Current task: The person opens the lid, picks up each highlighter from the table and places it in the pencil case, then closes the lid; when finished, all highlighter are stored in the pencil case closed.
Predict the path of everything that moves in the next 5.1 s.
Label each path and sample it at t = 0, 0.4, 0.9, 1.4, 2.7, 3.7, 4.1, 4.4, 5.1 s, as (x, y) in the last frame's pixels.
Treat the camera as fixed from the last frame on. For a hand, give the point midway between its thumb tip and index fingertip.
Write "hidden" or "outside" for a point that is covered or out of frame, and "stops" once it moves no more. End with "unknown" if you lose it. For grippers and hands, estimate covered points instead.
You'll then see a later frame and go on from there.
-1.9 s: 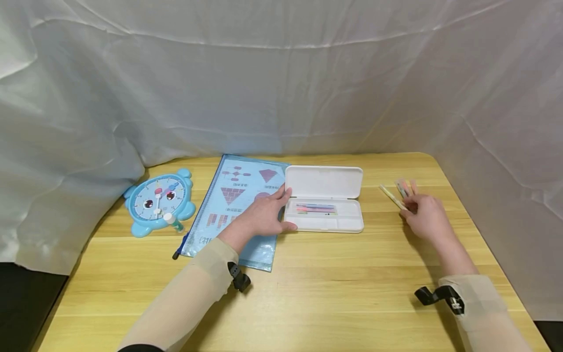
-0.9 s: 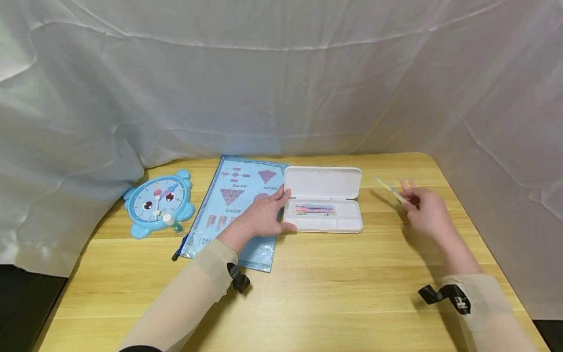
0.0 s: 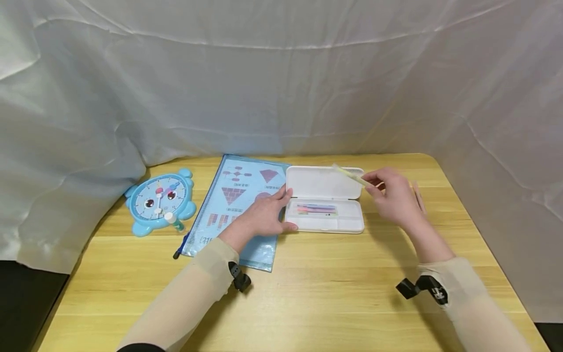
yellow highlighter: (355, 177) (336, 186) (319, 198) stops
right hand: (367, 183) (347, 190) (332, 200) (329, 203) (332, 203) (390, 204) (402, 214) (402, 216) (406, 205)

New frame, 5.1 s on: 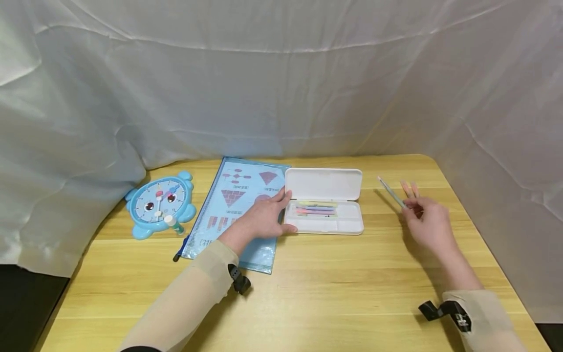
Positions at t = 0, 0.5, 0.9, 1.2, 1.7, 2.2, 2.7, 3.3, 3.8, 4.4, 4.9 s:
green highlighter: (394, 196) (378, 186) (355, 190) (338, 193) (319, 211) (313, 222) (312, 226) stops
right hand: (405, 205) (390, 196) (368, 199) (353, 203) (331, 215) (327, 224) (327, 226) (327, 225) (352, 210) (401, 196) (415, 198)

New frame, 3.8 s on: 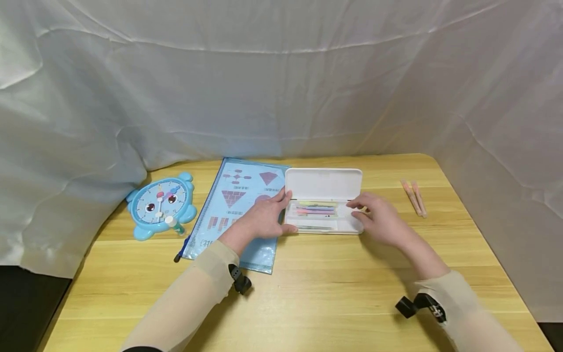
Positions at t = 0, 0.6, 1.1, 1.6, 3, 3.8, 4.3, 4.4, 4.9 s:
peach-pink highlighter: (411, 198) (411, 197) (411, 197) (410, 198) (385, 178) (337, 195) (317, 212) (316, 214) (312, 221)
right hand: (352, 210) (401, 195) (415, 197) (412, 205) (395, 186) (348, 200) (328, 214) (326, 217) (322, 223)

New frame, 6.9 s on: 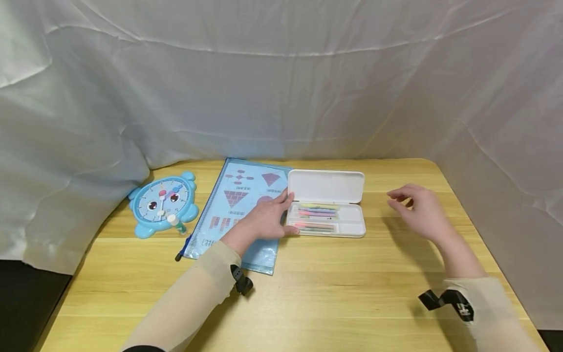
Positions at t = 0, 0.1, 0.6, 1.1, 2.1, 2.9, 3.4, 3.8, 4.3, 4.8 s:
peach-pink highlighter: (417, 207) (417, 207) (417, 207) (416, 207) (406, 194) (354, 193) (325, 209) (318, 216) (315, 222) (314, 222)
right hand: (389, 199) (397, 199) (422, 205) (424, 214) (412, 201) (363, 200) (336, 214) (328, 221) stops

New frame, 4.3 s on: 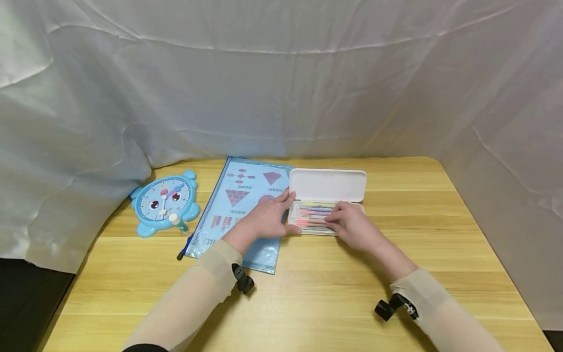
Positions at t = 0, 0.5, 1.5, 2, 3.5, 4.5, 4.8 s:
white hinged pencil case: (328, 202) (328, 202) (328, 202) (328, 202) (329, 203) (326, 212) (325, 214)
right hand: (326, 222) (326, 222) (357, 182) (372, 170) (363, 183) (363, 196) (363, 200)

